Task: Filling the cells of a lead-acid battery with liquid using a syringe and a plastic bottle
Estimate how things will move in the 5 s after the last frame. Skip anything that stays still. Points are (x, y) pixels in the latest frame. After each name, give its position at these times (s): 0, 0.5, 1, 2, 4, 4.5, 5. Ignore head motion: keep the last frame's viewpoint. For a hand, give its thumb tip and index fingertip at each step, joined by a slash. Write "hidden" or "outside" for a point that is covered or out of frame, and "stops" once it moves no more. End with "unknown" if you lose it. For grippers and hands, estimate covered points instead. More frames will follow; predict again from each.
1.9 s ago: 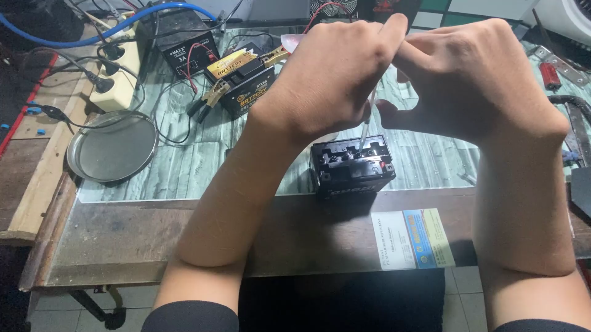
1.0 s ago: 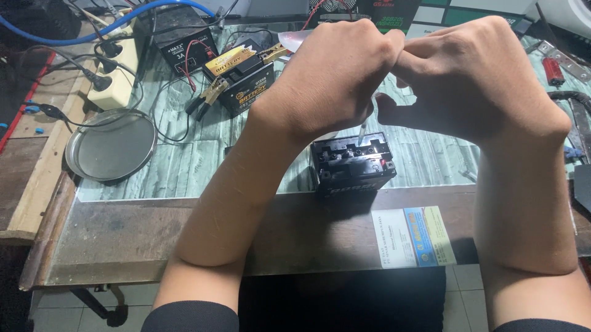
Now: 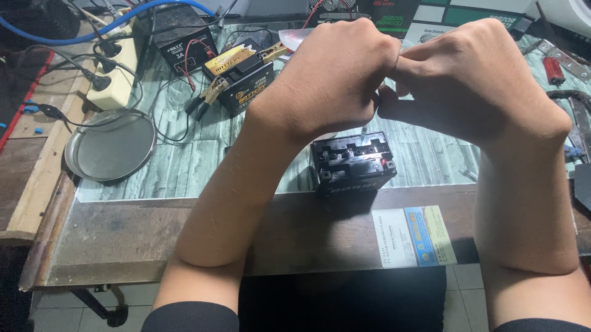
slim clear syringe: (379, 89) (389, 68) (365, 1) (345, 46) (548, 94) (498, 128) (478, 127)
left hand: (359, 86)/(367, 78) (392, 79)/(382, 45) (381, 18)/(365, 21) (351, 66)/(340, 59) outside (400, 125)/(374, 117) (358, 185)/(336, 138)
right hand: (368, 85)/(410, 85) (396, 77)/(393, 54) (365, 4)/(392, 3) (347, 4)/(383, 31) (527, 86)/(546, 77) (482, 107)/(493, 98) (582, 113)/(481, 152)

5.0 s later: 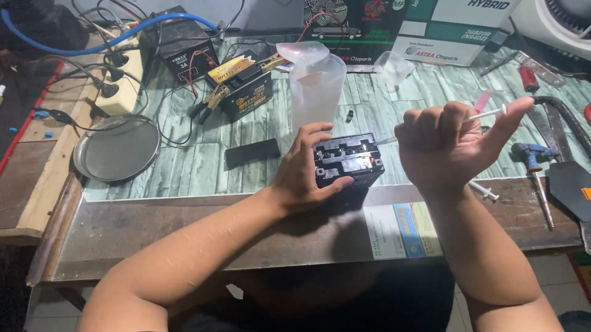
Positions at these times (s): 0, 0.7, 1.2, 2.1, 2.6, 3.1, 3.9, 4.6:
slim clear syringe: (448, 124) (421, 129) (362, 102) (359, 126) (390, 73) (385, 54) (360, 33) (344, 54)
left hand: (350, 181)/(328, 138) (348, 187)/(326, 140) (348, 186)/(324, 133) (347, 186)/(326, 139) (346, 185)/(322, 142) (348, 184)/(321, 141) (372, 52)/(342, 51) (346, 74)/(335, 67)
right hand: (526, 109)/(453, 145) (485, 106)/(428, 149) (373, 71)/(363, 114) (370, 101)/(361, 87) (410, 47)/(390, 62) (409, 19)/(392, 28) (349, 38)/(352, 30) (339, 37)/(359, 35)

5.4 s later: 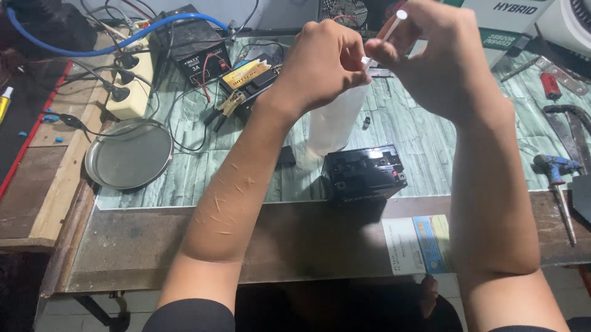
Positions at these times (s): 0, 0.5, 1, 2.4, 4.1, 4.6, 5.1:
slim clear syringe: (371, 57) (423, 23) (463, 80) (404, 114) hidden (564, 71) (537, 27)
left hand: (372, 82)/(361, 72) (366, 77)/(357, 49) (359, 83)/(341, 51) (358, 93)/(335, 53) (394, 82)/(371, 29) (388, 69)/(362, 16) (357, 93)/(332, 51)
right hand: (362, 44)/(392, 47) outside/(437, 5) (492, 49)/(465, 76) (437, 82)/(403, 125) unknown

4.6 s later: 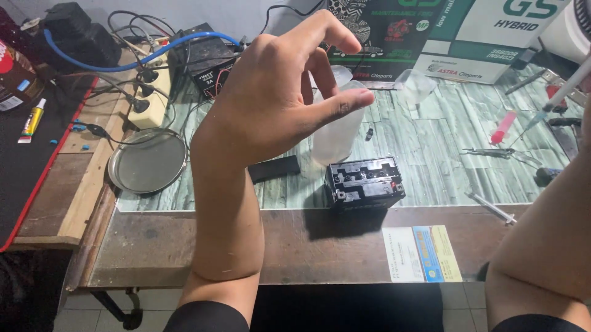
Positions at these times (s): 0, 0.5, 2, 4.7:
slim clear syringe: (568, 88) (528, 53) (355, 84) (418, 79)
left hand: (375, 102)/(352, 56) (351, 119)/(329, 82) (363, 89)/(354, 86) (413, 93)/(394, 79)
right hand: (579, 62)/(584, 44) (547, 12)/(551, 18) (357, 57)/(363, 54) (427, 80)/(434, 81)

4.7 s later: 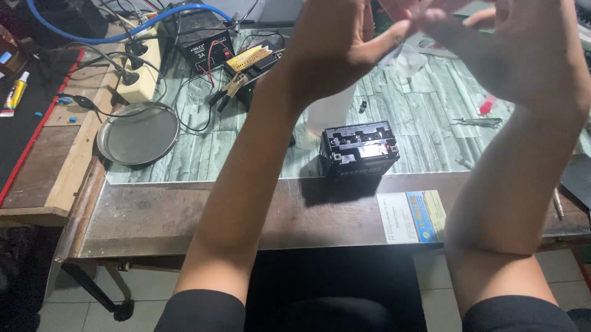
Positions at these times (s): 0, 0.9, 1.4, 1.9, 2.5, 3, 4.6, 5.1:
slim clear syringe: (413, 20) (421, 90) (420, 82) (405, 83) (401, 83) (403, 85) (399, 36) (347, 34)
right hand: (421, 24)/(427, 25) (423, 89)/(425, 89) (420, 84)/(422, 79) (400, 91)/(407, 80) (392, 95)/(402, 83) (397, 94)/(405, 86) (404, 39)/(411, 59) (358, 37)/(360, 33)

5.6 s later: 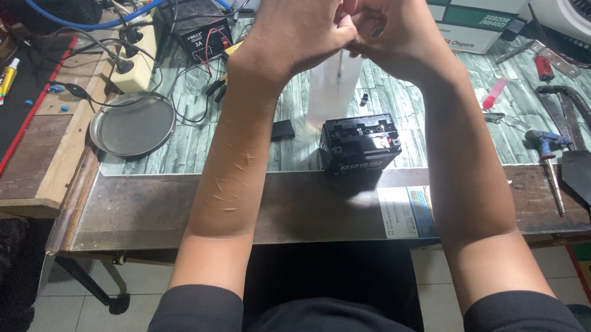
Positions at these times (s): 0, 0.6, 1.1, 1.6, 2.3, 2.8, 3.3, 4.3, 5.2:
slim clear syringe: (344, 44) (343, 50) (344, 50) (342, 48) (349, 41) hidden hidden (379, 12) (428, 49)
left hand: (340, 24)/(338, 20) (355, 17)/(352, 17) (347, 18)/(335, 30) (350, 15)/(354, 15) (323, 47)/(316, 48) (291, 74)/(280, 75) (316, 47)/(295, 50) (359, 14)/(328, 3) (361, 37)/(329, 12)
right hand: (339, 42)/(339, 26) (342, 32)/(348, 21) (347, 37)/(350, 22) (348, 30)/(353, 21) (345, 37)/(351, 21) (338, 39)/(347, 28) (333, 42)/(344, 37) (370, 19)/(389, 19) (429, 59)/(425, 45)

